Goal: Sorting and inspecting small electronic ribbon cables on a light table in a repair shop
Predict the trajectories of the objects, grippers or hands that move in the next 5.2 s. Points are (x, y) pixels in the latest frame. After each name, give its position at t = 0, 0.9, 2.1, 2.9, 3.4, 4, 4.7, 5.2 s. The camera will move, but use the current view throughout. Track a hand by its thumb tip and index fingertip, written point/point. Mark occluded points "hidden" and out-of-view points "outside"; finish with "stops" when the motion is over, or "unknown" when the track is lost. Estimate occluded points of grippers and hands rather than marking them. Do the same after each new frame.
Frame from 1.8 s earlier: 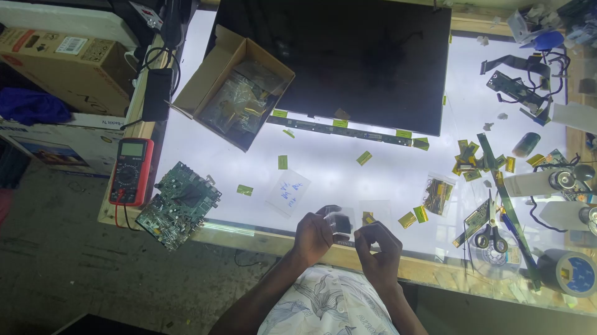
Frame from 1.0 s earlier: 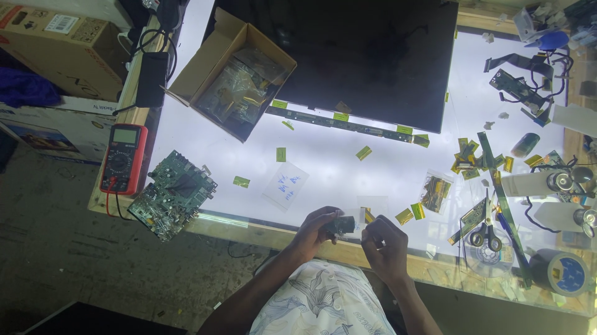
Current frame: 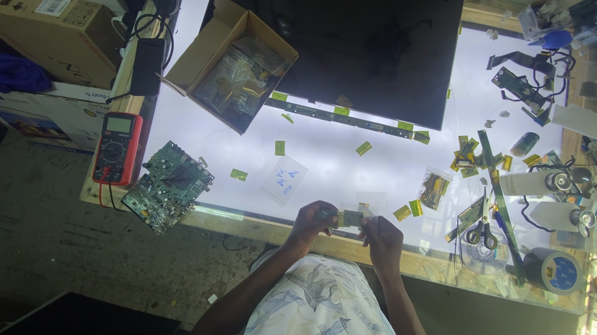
dark stack of ribbon cables: (351, 219) (323, 215) (325, 212) (324, 223) (323, 226) (320, 213) stops
yellow ribbon cable: hidden hidden hidden (327, 207) (327, 207) (315, 199) (313, 193) (312, 193)
left hand: (338, 219)/(336, 210) (333, 215)/(330, 206) (328, 212)/(326, 198) (329, 209)/(322, 217) (328, 211)/(322, 218) (313, 201)/(316, 199) (306, 195)/(307, 193) (303, 193)/(303, 186)

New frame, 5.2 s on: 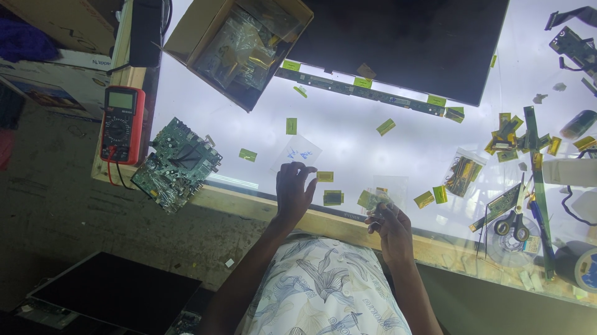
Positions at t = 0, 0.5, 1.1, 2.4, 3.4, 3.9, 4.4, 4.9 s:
small clear zip bag: (376, 202) (375, 202) (375, 204) (354, 210) (344, 217) (310, 203) (299, 208) (314, 203)
dark stack of ribbon cables: (333, 197) (333, 197) (334, 198) (346, 207) (343, 216) (309, 201) (299, 206) hidden
yellow ribbon cable: (325, 176) (325, 176) (325, 176) (325, 176) (325, 176) (325, 176) (323, 182) (330, 202)
left hand: (315, 177)/(315, 170) (323, 186)/(323, 180) (331, 199)/(331, 196) (345, 207)/(346, 191) (355, 235)/(353, 198) (326, 211)/(314, 188) (313, 213)/(303, 192) (321, 212)/(318, 187)
right hand: (381, 204)/(375, 210) (382, 203)/(376, 208) (381, 205)/(376, 210) (358, 210)/(354, 214) (348, 203)/(334, 208) (346, 195)/(348, 191) (324, 188)/(329, 183) (332, 208)/(336, 201)

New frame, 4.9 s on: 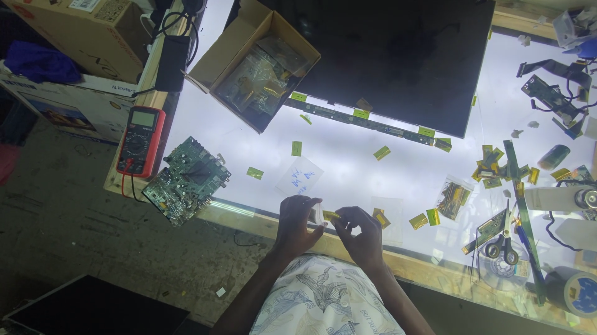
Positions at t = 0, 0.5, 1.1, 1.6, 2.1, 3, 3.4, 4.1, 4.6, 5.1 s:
yellow ribbon cable: (331, 216) (323, 219) (318, 222) hidden hidden hidden hidden hidden hidden hidden
larger clear zip bag: (388, 219) (388, 219) (388, 219) (388, 219) (386, 220) (361, 211) (360, 209) (364, 211) (373, 216) (365, 214)
yellow ribbon cable: (382, 219) (382, 219) (382, 219) (382, 219) (380, 219) (363, 217) (354, 216) (358, 209) (371, 217) (385, 226)
left hand: (322, 226)/(320, 201) (327, 225)/(324, 202) (325, 223)/(323, 209) (335, 219)/(322, 212) (330, 228)/(329, 200) (361, 240)/(361, 232) (363, 231)/(359, 230) (360, 227)/(359, 227) (355, 229)/(367, 210) (346, 210)/(354, 210)
right hand: (333, 219)/(337, 213) (332, 227)/(329, 218) (336, 236)/(323, 224) (332, 238)/(321, 227) (380, 229)/(403, 225) (370, 219)/(375, 211) (362, 228)/(365, 228) (367, 226)/(367, 232) (357, 237)/(368, 217) (388, 236)/(383, 237)

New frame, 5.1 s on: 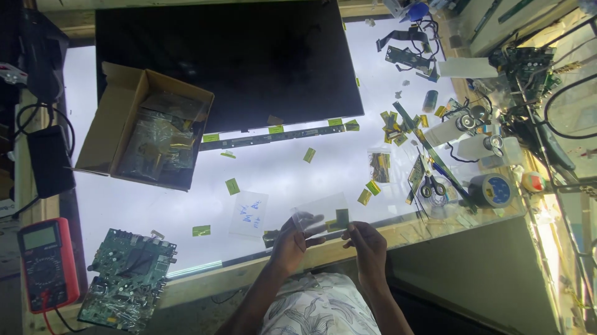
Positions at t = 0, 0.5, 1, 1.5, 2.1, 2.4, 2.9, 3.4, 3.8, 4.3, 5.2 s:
larger clear zip bag: (322, 216) (342, 211) (354, 203) (359, 202) (361, 212) (365, 217) (363, 209) (390, 197) (359, 181) (349, 189) (349, 189)
yellow ribbon cable: (342, 218) (358, 214) (375, 203) (381, 202) (378, 209) (383, 216) (356, 215) (340, 216) (329, 215) (326, 208) (325, 215)
left hand: (305, 221)/(311, 218) (327, 219)/(331, 207) (346, 213)/(325, 211) (344, 205)/(336, 207) (346, 212)/(345, 206) (345, 215)/(344, 200) (333, 216)/(334, 196) (329, 213)/(332, 202) (330, 214)/(327, 215) (322, 235)/(321, 225) (313, 238)/(318, 229)
right hand: (349, 226)/(345, 229) (372, 221)/(367, 221) (381, 208)/(380, 216) (386, 208)/(384, 214) (386, 214)/(384, 222) (392, 223)/(390, 231) (392, 216)/(389, 223) (402, 206)/(398, 207) (375, 188)/(371, 189) (372, 203)/(377, 192) (347, 235)/(335, 230)

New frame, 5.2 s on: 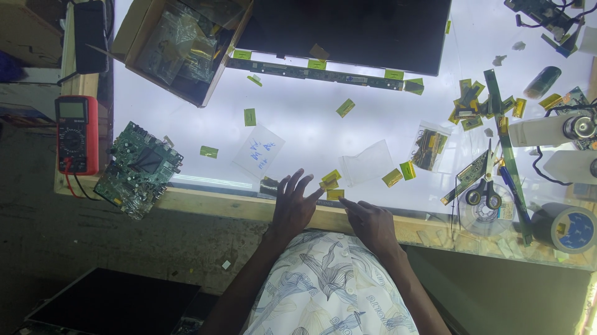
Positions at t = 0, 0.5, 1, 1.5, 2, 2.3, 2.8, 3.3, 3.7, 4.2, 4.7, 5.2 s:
yellow ribbon cable: (331, 177) (331, 177) (327, 185) (329, 184) (329, 188) (341, 187) (356, 211) (357, 218) (356, 218) (358, 218) (362, 213) (375, 205)
left hand: (314, 199)/(322, 192) (311, 199)/(315, 196) (322, 190)/(315, 183) (323, 191)/(316, 184) (323, 191)/(318, 182) (321, 186)/(319, 182) (335, 211)/(339, 216) (337, 217)/(340, 222) (337, 217)/(338, 223) (336, 216)/(338, 224) (322, 195)/(322, 204) (321, 198)/(314, 186)
right hand: (350, 210)/(339, 200) (350, 209)/(343, 198) (341, 209)/(337, 188) (345, 203)/(343, 184) (337, 194)/(339, 192) (350, 191)/(349, 195) (367, 216)/(369, 223) (367, 224)/(374, 232) (367, 225)/(374, 232) (369, 225)/(373, 232) (375, 221)/(378, 228) (386, 214)/(386, 221)

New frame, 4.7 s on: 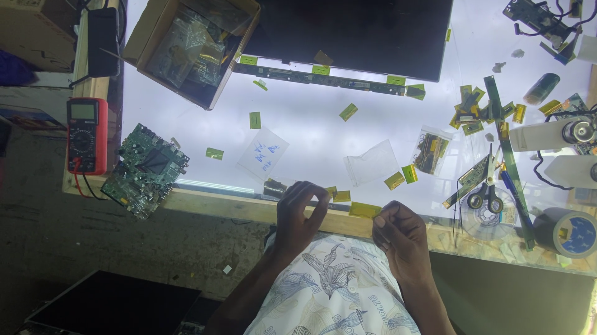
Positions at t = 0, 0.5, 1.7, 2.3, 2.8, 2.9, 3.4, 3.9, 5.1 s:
larger clear zip bag: (371, 164) (371, 164) (371, 164) (371, 164) (371, 164) (371, 164) (375, 165) (374, 163) (346, 155)
yellow ribbon cable: (365, 210) (377, 205) (344, 203) (341, 204) (339, 208) (338, 208) (356, 210) (383, 207) (339, 143)
yellow ribbon cable: (341, 196) (341, 196) (345, 204) (342, 205) (339, 209) (339, 209) (357, 211) (385, 209) (338, 144)
yellow ribbon cable: (330, 192) (329, 192) (339, 199) (340, 202) (338, 208) (338, 208) (356, 210) (383, 208) (339, 143)
left hand: (326, 195)/(325, 203) (324, 200)/(317, 188) (332, 206)/(328, 201) (334, 209)/(331, 201) (334, 211)/(332, 207) (334, 212)/(332, 209) (338, 180)/(351, 174) (365, 183)/(361, 185) (338, 175)/(336, 179)
right hand: (377, 220)/(380, 227) (387, 214)/(388, 221) (344, 208)/(353, 201) (342, 210)/(347, 201) (341, 214)/(344, 209) (343, 216)/(345, 212) (362, 213)/(362, 211) (391, 218)/(390, 221) (413, 195)/(426, 191)

